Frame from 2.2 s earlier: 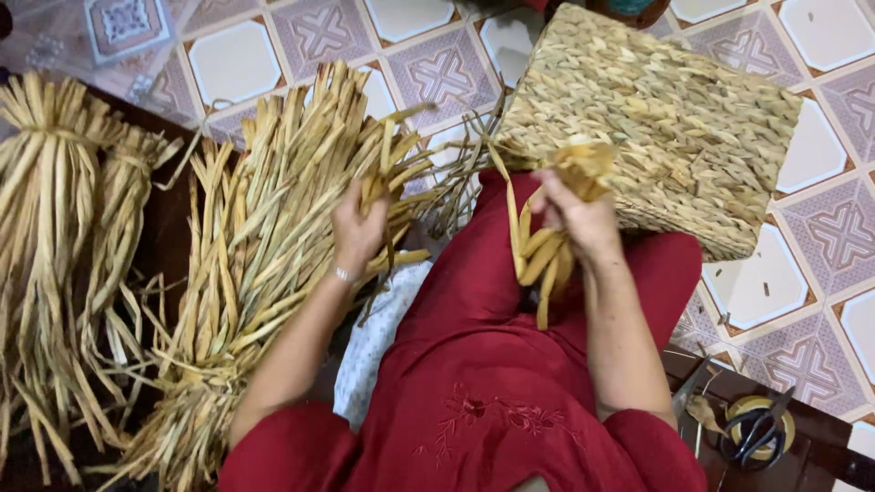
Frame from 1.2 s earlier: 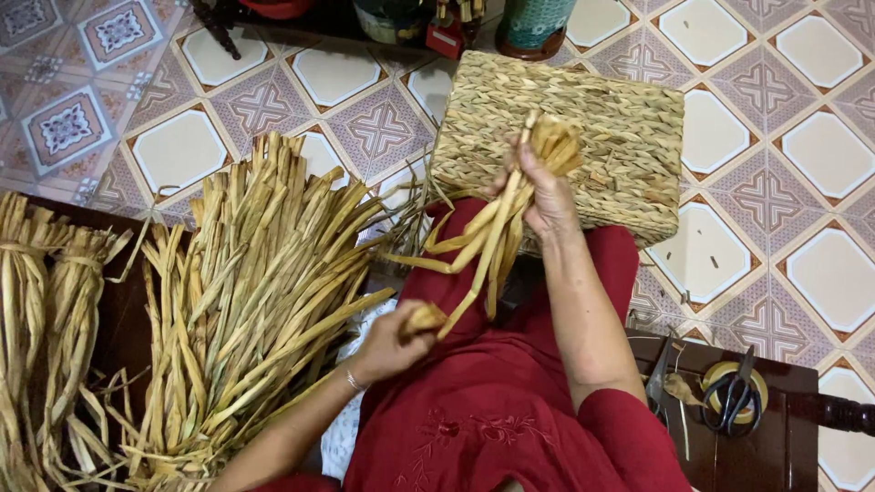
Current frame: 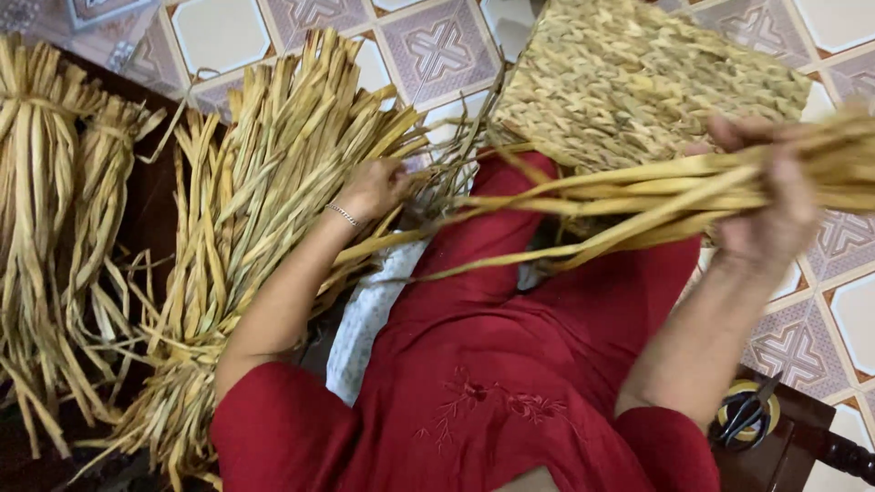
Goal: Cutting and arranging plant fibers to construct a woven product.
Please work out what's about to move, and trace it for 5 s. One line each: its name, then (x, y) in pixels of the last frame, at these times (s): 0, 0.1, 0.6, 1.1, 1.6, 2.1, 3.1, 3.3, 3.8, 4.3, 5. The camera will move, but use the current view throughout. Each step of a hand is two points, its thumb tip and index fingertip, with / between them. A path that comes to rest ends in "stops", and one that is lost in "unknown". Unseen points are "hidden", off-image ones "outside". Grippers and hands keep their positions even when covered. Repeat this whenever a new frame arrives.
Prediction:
bunch of dried plant stalks: (697, 191) (701, 198) (695, 201) (519, 172) (544, 176) (605, 170) (533, 193) (501, 186) (523, 184) (549, 188) (581, 193)
left hand: (416, 179)/(409, 170) (400, 197)/(386, 190) (384, 180)/(379, 176) (447, 133)/(446, 100) (535, 169)/(542, 132) (321, 144)/(299, 123) (344, 121)/(336, 121) (430, 142)/(435, 134) (453, 150)/(456, 144) (343, 197)/(334, 190) (377, 161)/(378, 160)
right hand: (784, 149)/(777, 130) (831, 159)/(819, 163) (792, 136)/(770, 162) (508, 134)/(504, 113) (537, 143)/(529, 113) (673, 108)/(657, 122) (549, 140)/(538, 132) (519, 141)/(506, 121) (575, 122)/(551, 126) unknown

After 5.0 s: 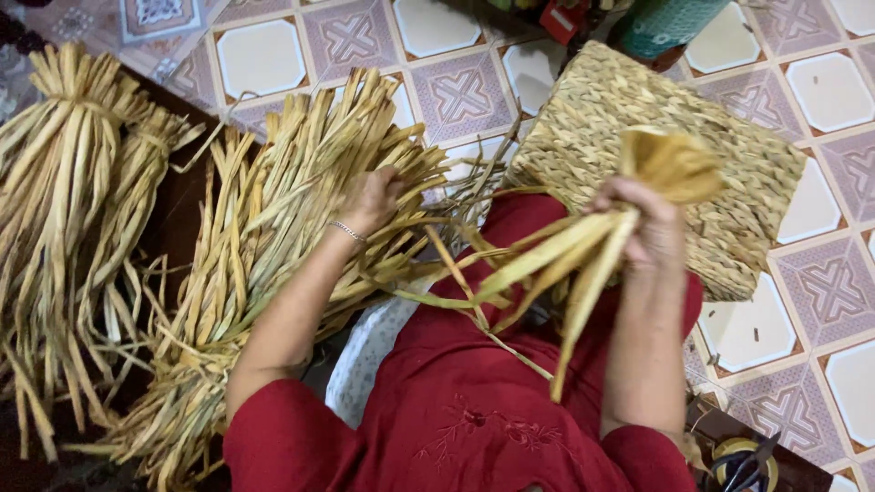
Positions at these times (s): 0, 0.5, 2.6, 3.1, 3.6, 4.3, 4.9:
bunch of dried plant stalks: (595, 232) (667, 213) outside (727, 179) (787, 179) (840, 189) (858, 187)
left hand: (398, 187)/(398, 186) (537, 165)/(534, 166) (603, 142)/(615, 121) (562, 140)/(567, 125) (598, 200)/(649, 114) (673, 233)/(699, 199) (668, 252)/(725, 199)
right hand: (620, 184)/(617, 177) (561, 182)/(560, 163) unknown

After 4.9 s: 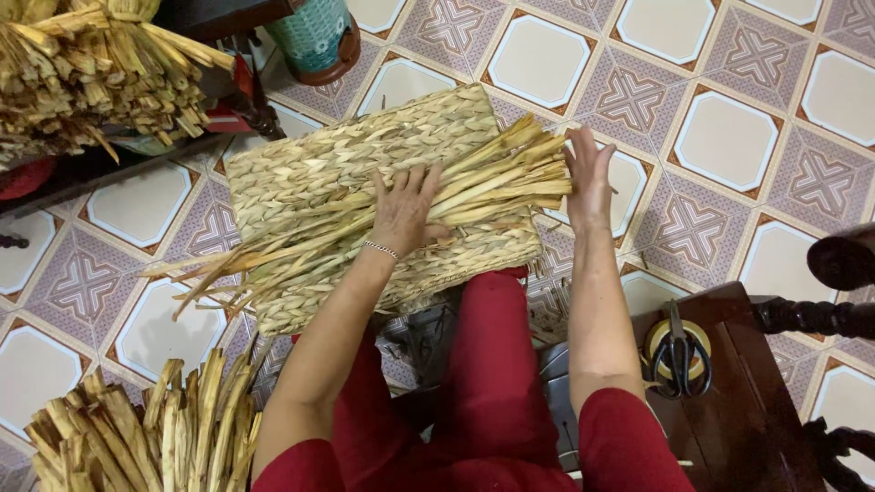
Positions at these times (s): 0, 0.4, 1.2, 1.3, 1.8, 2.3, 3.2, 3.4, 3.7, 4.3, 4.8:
bunch of dried plant stalks: (403, 205) (401, 201) (335, 274) stops
bunch of dried plant stalks: hidden hidden hidden hidden hidden (249, 439) (294, 417) (287, 422) (273, 415) (360, 420) (325, 438)
left hand: (444, 235)/(435, 163) (454, 230)/(446, 150) (199, 479)/(194, 472) (228, 490)/(223, 486) (240, 467)/(235, 468) (203, 466)/(218, 447) (251, 419)/(243, 418) (237, 414)/(229, 408) (234, 414)/(244, 396) outside (235, 423)/(232, 422)
right hand: (613, 144)/(580, 125) (572, 150)/(578, 130) (283, 368)/(271, 368) (267, 381)/(255, 382) (260, 389)/(252, 389) (240, 390)/(231, 411) (257, 392)/(253, 398) (256, 405)/(248, 398) (264, 400)/(256, 389) (334, 322)/(314, 352) (273, 390)/(265, 393)

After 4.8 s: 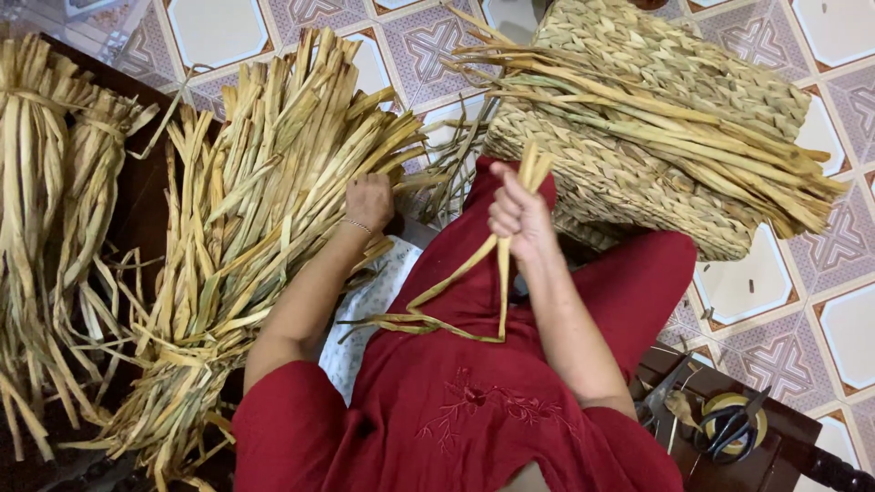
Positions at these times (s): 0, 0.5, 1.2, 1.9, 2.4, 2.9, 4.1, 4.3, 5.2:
bunch of dried plant stalks: (503, 239) (487, 217) (497, 237) (466, 228) (552, 233) (507, 239) (533, 204) (473, 207) (633, 202)
left hand: (387, 190)/(384, 188) (450, 218)/(450, 222) (267, 201)/(253, 197) (470, 195)/(463, 192) (330, 150)/(297, 119) (329, 153)/(326, 153) (423, 170)/(426, 162) (456, 166)/(462, 154) (302, 190)/(230, 149)
right hand: (507, 175)/(499, 173) (509, 174)/(487, 166) (511, 179)/(501, 173) (483, 184)/(465, 170) (614, 170)/(592, 174) (513, 189)/(508, 176) (534, 161)/(543, 137) (472, 180)/(472, 161) (721, 145)/(699, 161)

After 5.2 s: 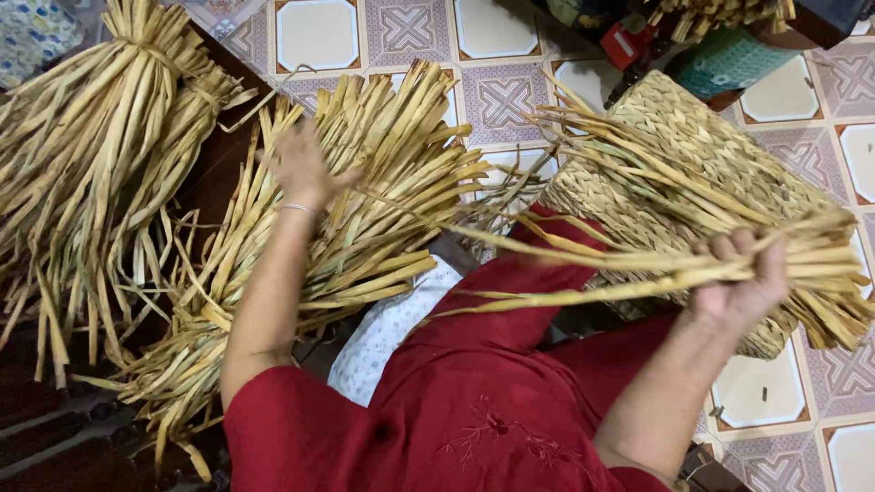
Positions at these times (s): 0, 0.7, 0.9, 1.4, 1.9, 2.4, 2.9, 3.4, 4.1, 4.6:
bunch of dried plant stalks: (684, 267) (616, 269) (603, 266) (578, 259) (537, 246) (609, 270) (651, 293) (637, 289) (497, 236) (483, 221)
left hand: (368, 177)/(315, 123) (366, 246)/(370, 223) (380, 259)/(385, 236) (393, 198)/(387, 185) (488, 225)/(492, 230) (468, 221)/(468, 221) (392, 181)/(386, 182) (402, 230)/(400, 216) (487, 207)/(496, 201) (401, 287)/(399, 228)
right hand: (785, 233)/(760, 243) (676, 225)/(669, 220) (655, 218)/(649, 214) (607, 215)/(605, 212) (568, 216)/(557, 198) (673, 235)/(663, 238) (763, 259)/(729, 261) (724, 246)/(697, 248) (515, 205)/(503, 180) (510, 185)/(487, 171)

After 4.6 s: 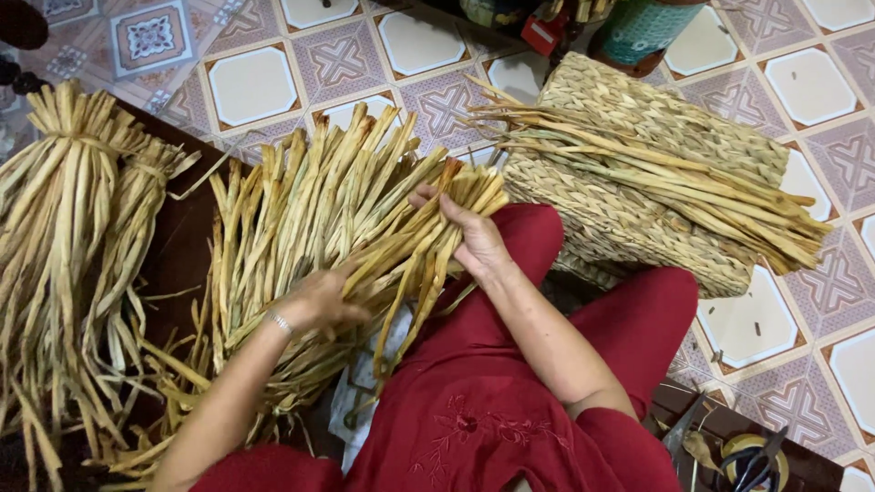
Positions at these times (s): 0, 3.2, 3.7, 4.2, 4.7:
bunch of dried plant stalks: (431, 235) hidden (496, 204) (477, 209) (544, 143)
left hand: (371, 317)/(359, 260) (414, 177)/(412, 167) (433, 207)/(444, 204) (391, 306)/(365, 219) (297, 377)/(247, 300)

